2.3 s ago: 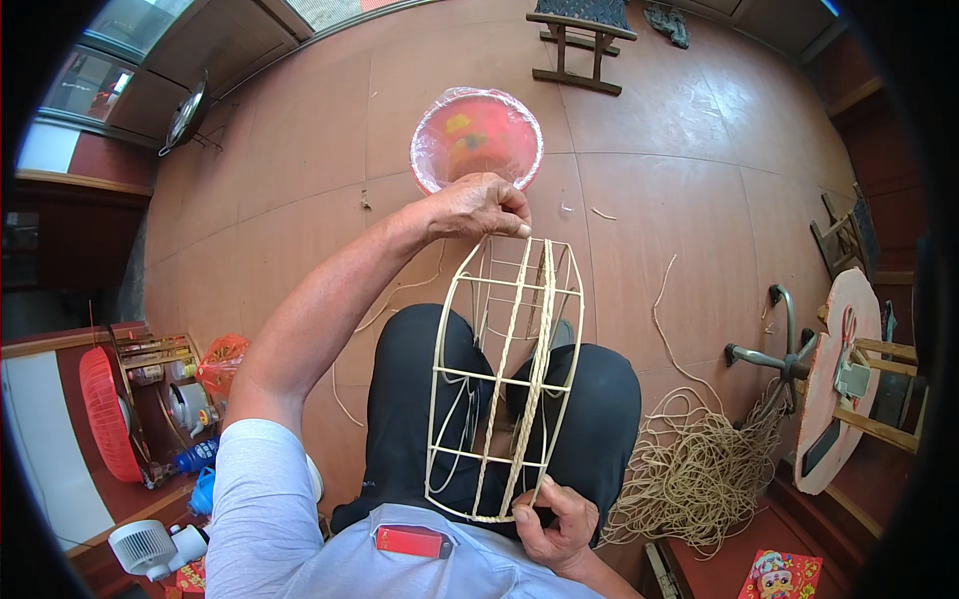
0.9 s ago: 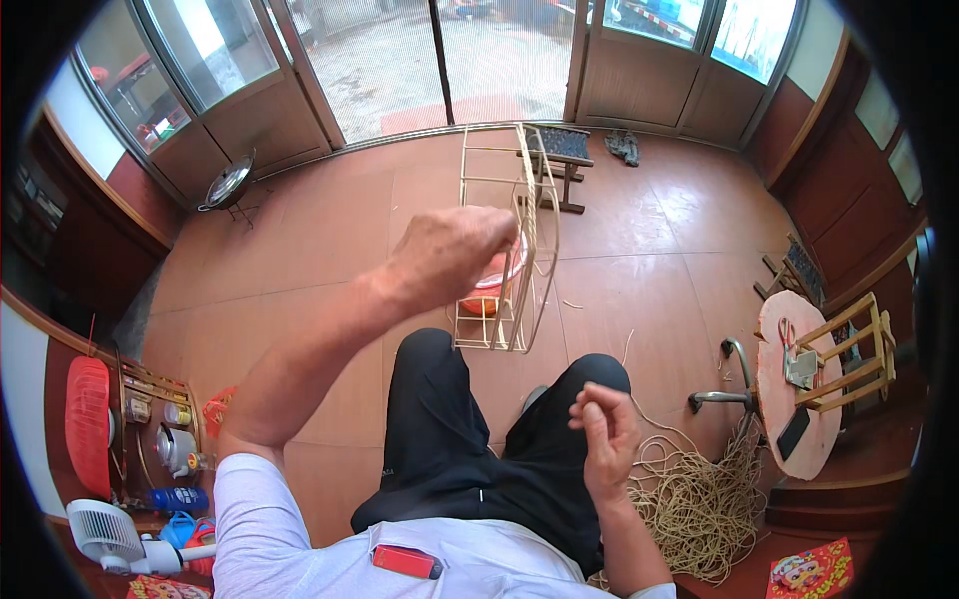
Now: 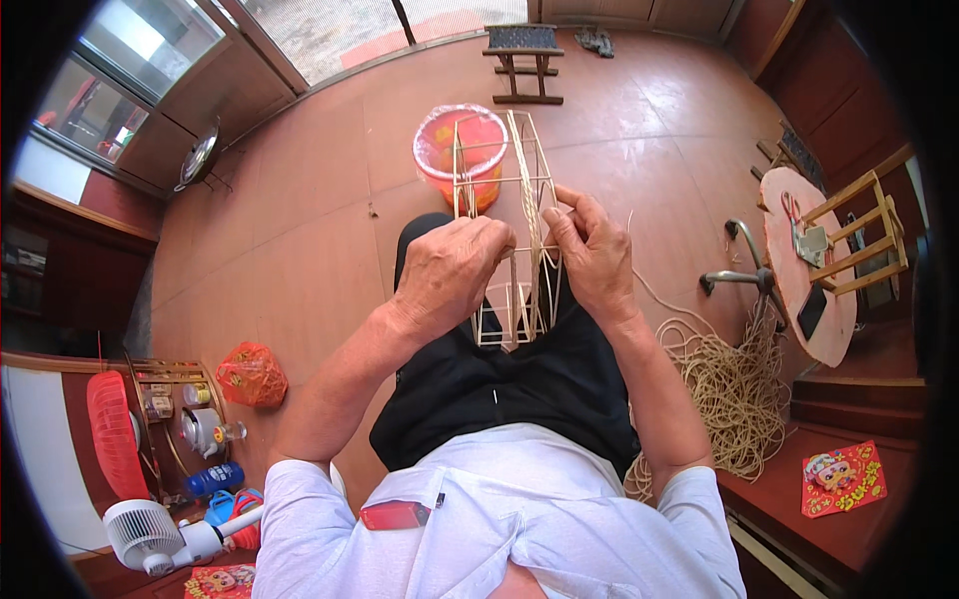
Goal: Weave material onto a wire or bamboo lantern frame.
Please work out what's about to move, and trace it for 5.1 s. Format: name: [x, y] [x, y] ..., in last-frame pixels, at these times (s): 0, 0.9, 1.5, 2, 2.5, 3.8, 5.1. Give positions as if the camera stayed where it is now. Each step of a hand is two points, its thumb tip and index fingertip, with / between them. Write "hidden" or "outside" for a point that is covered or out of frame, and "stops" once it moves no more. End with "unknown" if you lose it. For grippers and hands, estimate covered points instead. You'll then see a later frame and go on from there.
wire lantern frame: [506, 225] [504, 219] [512, 230] [513, 233] [512, 234] [516, 241] [517, 243]
twisted straw cord strand: [527, 202] [525, 210] [528, 212] [531, 206] [534, 196] [538, 207] [473, 184]
left hand: [501, 251]/[502, 245] [501, 301]/[500, 295] [499, 243]/[489, 231] [501, 231]/[490, 219] [497, 130]/[485, 120] [508, 123]/[499, 116] [451, 119]/[456, 107]
right hand: [549, 208]/[553, 191] [546, 283]/[559, 247] [551, 299]/[564, 264] [551, 309]/[565, 273] [550, 317]/[565, 282] [579, 293]/[583, 266] [519, 133]/[515, 131]

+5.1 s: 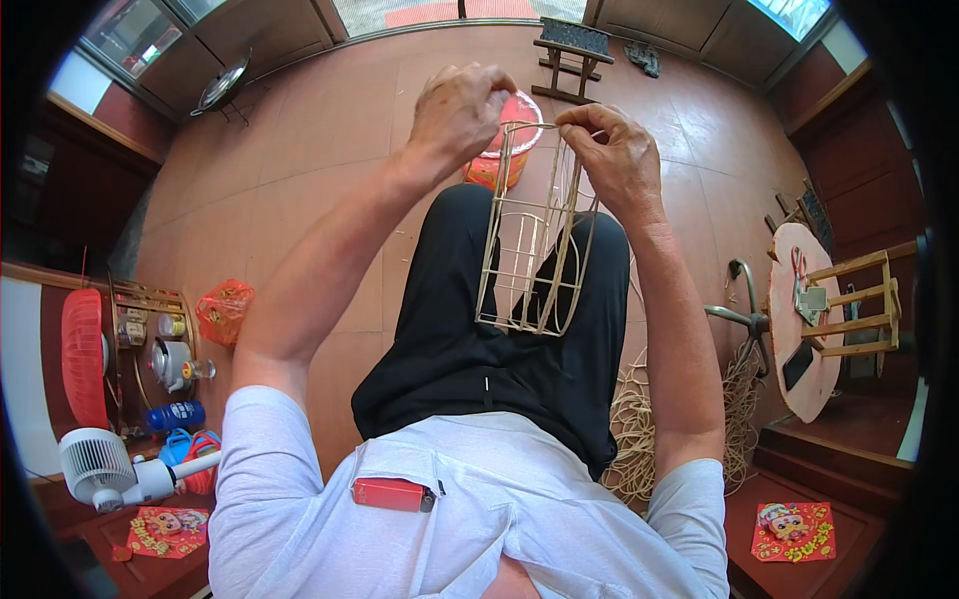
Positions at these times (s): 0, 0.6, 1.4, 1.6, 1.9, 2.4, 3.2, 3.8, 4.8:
wire lantern frame: [538, 232] [536, 231] [532, 251] [531, 242] [532, 238] stops
twisted straw cord strand: [506, 165] [544, 172] [556, 151] [560, 164] [562, 173] [197, 106] [543, 155] [556, 175] [544, 220]
left hand: [501, 96]/[507, 86] [531, 157]/[540, 97] [565, 145]/[562, 106] [566, 123]/[573, 98] [606, 88]/[608, 53] unknown
right hand: [566, 125]/[561, 123] [571, 124]/[560, 122] [571, 135]/[557, 130] [562, 138]/[562, 133] [556, 130]/[562, 131] [559, 124]/[566, 134] [562, 119]/[567, 122] [562, 118]/[565, 131] [610, 248]/[609, 234]

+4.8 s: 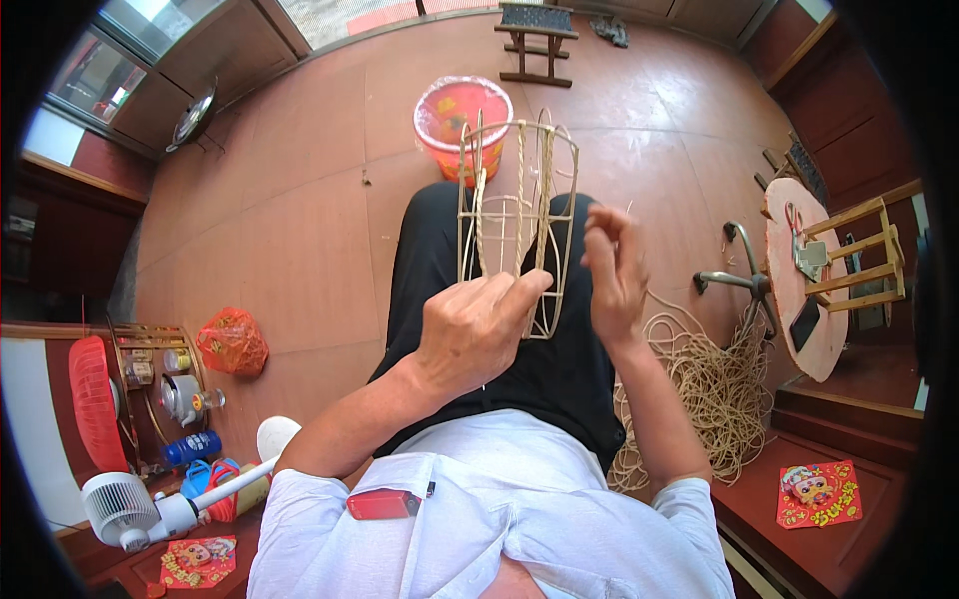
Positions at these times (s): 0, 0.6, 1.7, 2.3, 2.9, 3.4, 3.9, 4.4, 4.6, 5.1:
wire lantern frame: [515, 228] [516, 211] [515, 182] [516, 192] [519, 190] [516, 191] [519, 190] [516, 195] [509, 196] [506, 207]
twisted straw cord strand: [520, 210] [506, 241] [517, 170] [517, 212] [526, 241] [520, 212] [519, 205] [515, 174] [507, 169] [503, 185]
left hand: [516, 301]/[545, 278] [496, 339]/[497, 290] [511, 244]/[511, 236] [492, 287]/[502, 269] [510, 334]/[520, 314] [493, 322]/[500, 303] [486, 293]/[498, 268] [497, 222]/[498, 209] [488, 225]/[492, 211] [486, 201]/[485, 193]
right hand: [595, 229]/[593, 214] [548, 301]/[557, 306] [566, 143]/[562, 172] [559, 134]/[555, 154] [559, 260]/[561, 262] [554, 253]/[562, 263] [562, 206]/[567, 223] [568, 145]/[560, 165] [564, 210]/[556, 222] [544, 219]/[550, 222]

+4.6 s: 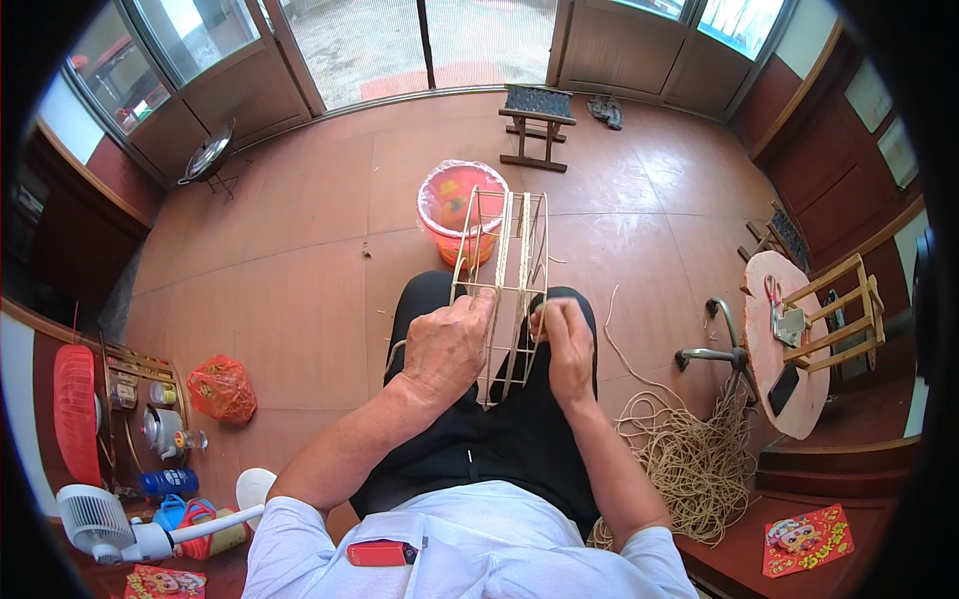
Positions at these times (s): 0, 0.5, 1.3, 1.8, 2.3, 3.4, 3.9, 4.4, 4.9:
twisted straw cord strand: [502, 262] [497, 274] [494, 319] [495, 316] [507, 293] [496, 342] [494, 350] [493, 384] [497, 381]
left hand: [481, 314]/[486, 300] [480, 289]/[479, 281] [472, 367]/[485, 342] [475, 357]/[486, 338] [492, 325]/[496, 312] [452, 393]/[477, 377] [444, 389]/[470, 376] [455, 400]/[459, 389] [492, 400]/[495, 403]
right hand: [551, 300]/[543, 311] [532, 308]/[538, 310] [533, 346]/[542, 336] [534, 309]/[538, 306] [547, 257]/[543, 263] [505, 378]/[483, 362] [498, 371]/[486, 372] [498, 400]/[486, 410] [495, 411]/[488, 425]

